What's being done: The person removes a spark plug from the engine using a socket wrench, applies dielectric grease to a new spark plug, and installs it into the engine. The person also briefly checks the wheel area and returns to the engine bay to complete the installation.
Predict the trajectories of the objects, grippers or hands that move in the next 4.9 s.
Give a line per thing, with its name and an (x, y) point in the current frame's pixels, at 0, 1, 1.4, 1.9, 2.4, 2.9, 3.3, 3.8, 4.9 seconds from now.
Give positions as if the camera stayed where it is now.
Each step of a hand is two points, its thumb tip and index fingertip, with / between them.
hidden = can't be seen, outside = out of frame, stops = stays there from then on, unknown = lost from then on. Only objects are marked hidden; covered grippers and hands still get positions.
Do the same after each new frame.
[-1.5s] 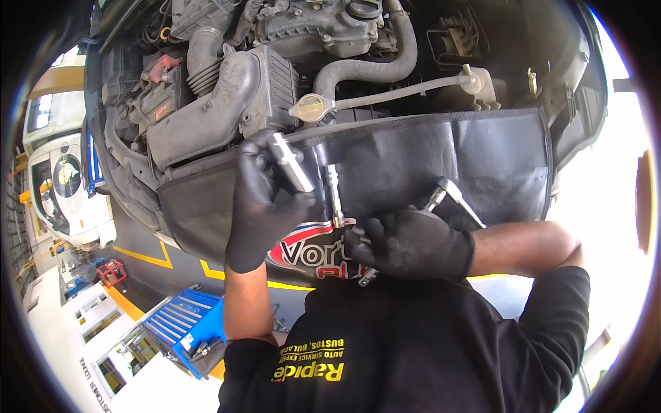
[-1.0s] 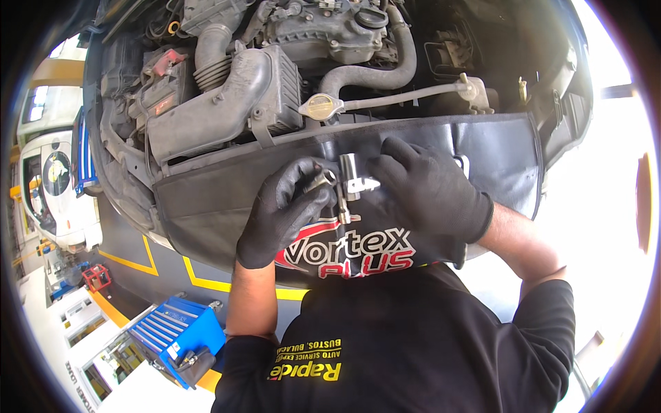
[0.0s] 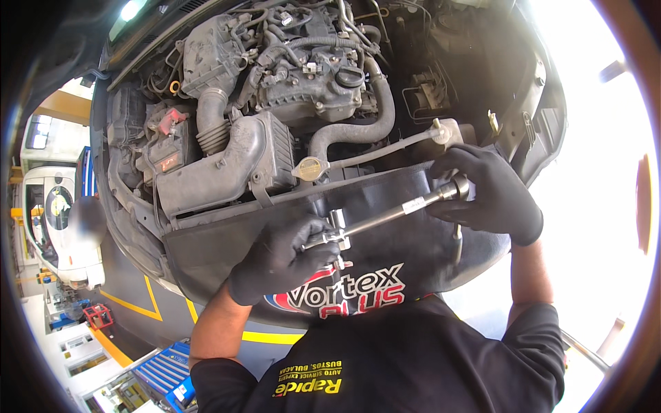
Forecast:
blue-handled ratchet with extension bar: (439, 194) outside (294, 22) (268, 27) (281, 28) (286, 24) (290, 26) (289, 28) (273, 37)
left hand: (340, 246)/(336, 235) (293, 23)/(288, 21) (279, 11)/(279, 16) (247, 39)/(252, 29) (310, 54)/(290, 38) (310, 55)/(297, 52) (310, 56)/(296, 53) (304, 53)/(289, 44) (275, 50)/(257, 47)
right hand: (434, 211)/(436, 175) outside (296, 27)/(298, 20) (294, 21)/(291, 19) (295, 24)/(283, 23) (294, 18)/(292, 18) (295, 18)/(287, 17) (299, 16)/(295, 15) (284, 26)/(277, 20)

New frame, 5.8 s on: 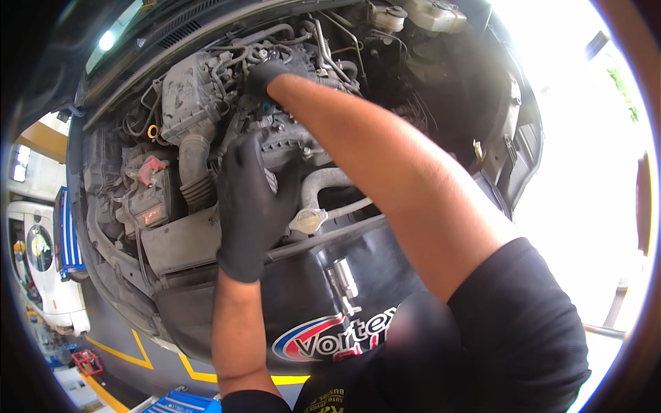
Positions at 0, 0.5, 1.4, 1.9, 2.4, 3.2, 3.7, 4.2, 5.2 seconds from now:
blue-handled ratchet with extension bar: (264, 93) (301, 69) (318, 57) (328, 46) (326, 50) (324, 44) (293, 67) (308, 49) (298, 66)
left hand: (288, 161)/(263, 134) (324, 215)/(303, 190) (322, 213)/(307, 201) (320, 211)/(302, 201) (324, 212)/(306, 203) (324, 217)/(309, 202) (321, 217)/(303, 199) (319, 215)/(304, 195) (315, 217)/(301, 198)
right hand: (251, 97)/(257, 90) (293, 78)/(296, 79) (323, 61)/(307, 47) (329, 57)/(318, 50) (326, 54)/(324, 47) (326, 55)/(322, 45) (306, 73)/(305, 63) (326, 59)/(327, 57) (306, 73)/(311, 65)

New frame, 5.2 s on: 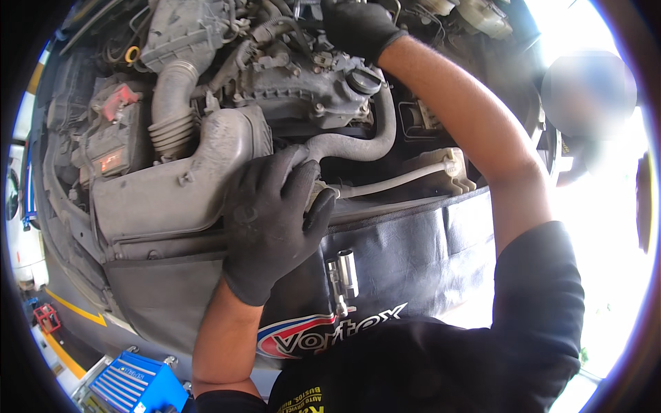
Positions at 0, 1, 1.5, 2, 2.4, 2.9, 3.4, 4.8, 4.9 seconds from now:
blue-handled ratchet with extension bar: (328, 12) outside outside (304, 7) outside (328, 1) (304, 10) (300, 2) outside
right hand: (337, 21)/(343, 16) (363, 9)/outside (347, 13)/(345, 8) (307, 21)/(316, 22) (336, 8)/(341, 3) (334, 12)/(343, 15) (316, 17)/(326, 10) (309, 28)/(308, 8) (333, 17)/outside

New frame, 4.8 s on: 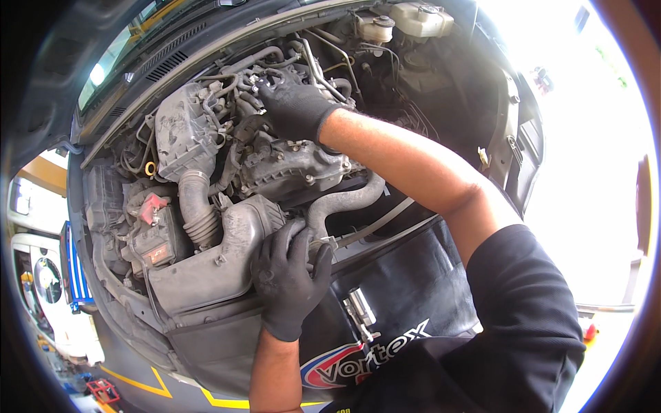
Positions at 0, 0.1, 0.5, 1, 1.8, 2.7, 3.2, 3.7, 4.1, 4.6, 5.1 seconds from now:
blue-handled ratchet with extension bar: (262, 93) (275, 79) (286, 79) (297, 74) (277, 88) (307, 79) (321, 93) (321, 93) hidden hidden hidden
left hand: (325, 248)/(309, 232) (326, 249)/(310, 233) (326, 248)/(308, 231) (325, 249)/(308, 232) (324, 248)/(309, 233) (327, 245)/(309, 229) (308, 231)/(294, 225) (348, 126)/(335, 132) (493, 64)/(473, 50) (484, 38)/(458, 32) (500, 41)/(479, 14)
right hand: (279, 112)/(272, 94) (295, 93)/(278, 75) (307, 85)/(292, 75) (323, 78)/(299, 70) (296, 122)/(293, 107) (324, 97)/(320, 82) (491, 258)/(502, 224) (506, 291)/(507, 282) (543, 223)/(541, 218) (525, 183)/(520, 181) (489, 141)/(480, 136)

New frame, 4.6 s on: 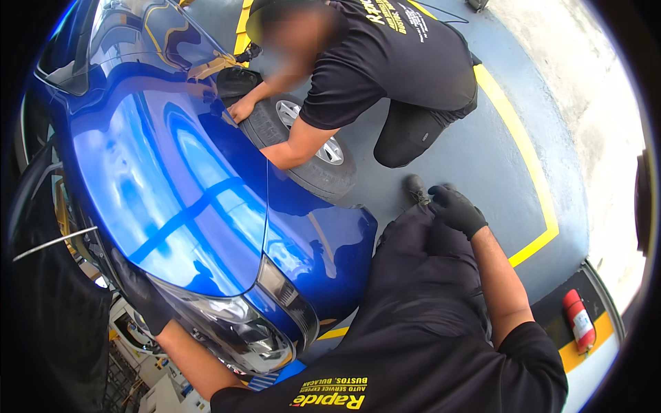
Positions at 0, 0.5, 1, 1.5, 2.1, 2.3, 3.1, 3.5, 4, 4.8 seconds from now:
left hand: (120, 258)/(119, 241) (120, 284)/(103, 284) (115, 268)/(99, 271) (107, 265)/(92, 269) (99, 262)/(86, 266) (100, 265)/(87, 269) (122, 300)/(115, 299) (129, 279)/(128, 274) (133, 241)/(138, 236) (137, 221)/(143, 216)
right hand: (431, 205)/(432, 192) (310, 184)/(300, 175) (257, 190)/(250, 184) (163, 218)/(158, 218) (158, 222)/(149, 219) (163, 219)/(153, 215) (315, 189)/(301, 185) (314, 177)/(310, 176) (376, 172)/(376, 171) (373, 182)/(376, 178)

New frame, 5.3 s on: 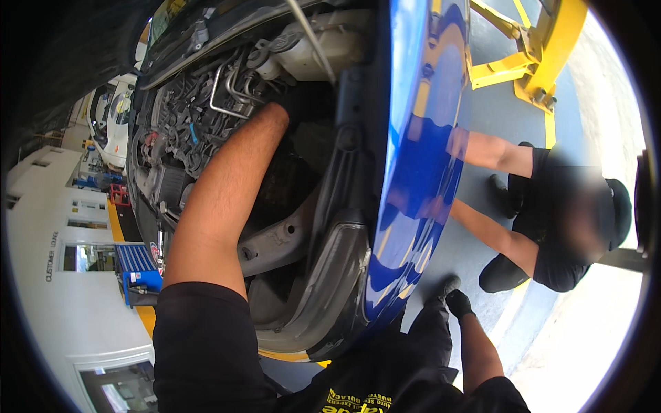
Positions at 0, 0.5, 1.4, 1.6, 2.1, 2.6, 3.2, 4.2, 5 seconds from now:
blue-handled ratchet with extension bar: (192, 129) (192, 129) (192, 129) (192, 129) (192, 129) (192, 129) (192, 129) (204, 98) (209, 94)
left hand: (339, 100)/(340, 96) (347, 94)/(348, 87) (350, 91)/(351, 82) (353, 98)/(354, 85) (185, 214)/(180, 199) (194, 253)/(187, 242) (151, 229)/(145, 213) (206, 96)/(210, 84) (215, 91)/(217, 76)
right hand: (445, 300)/(446, 299) (471, 334)/(473, 331) (457, 333)/(458, 332) (458, 342)/(458, 341) (426, 360)/(427, 358) (379, 380)/(382, 376) (170, 266)/(160, 254) (206, 110)/(208, 98) (208, 98)/(214, 93)

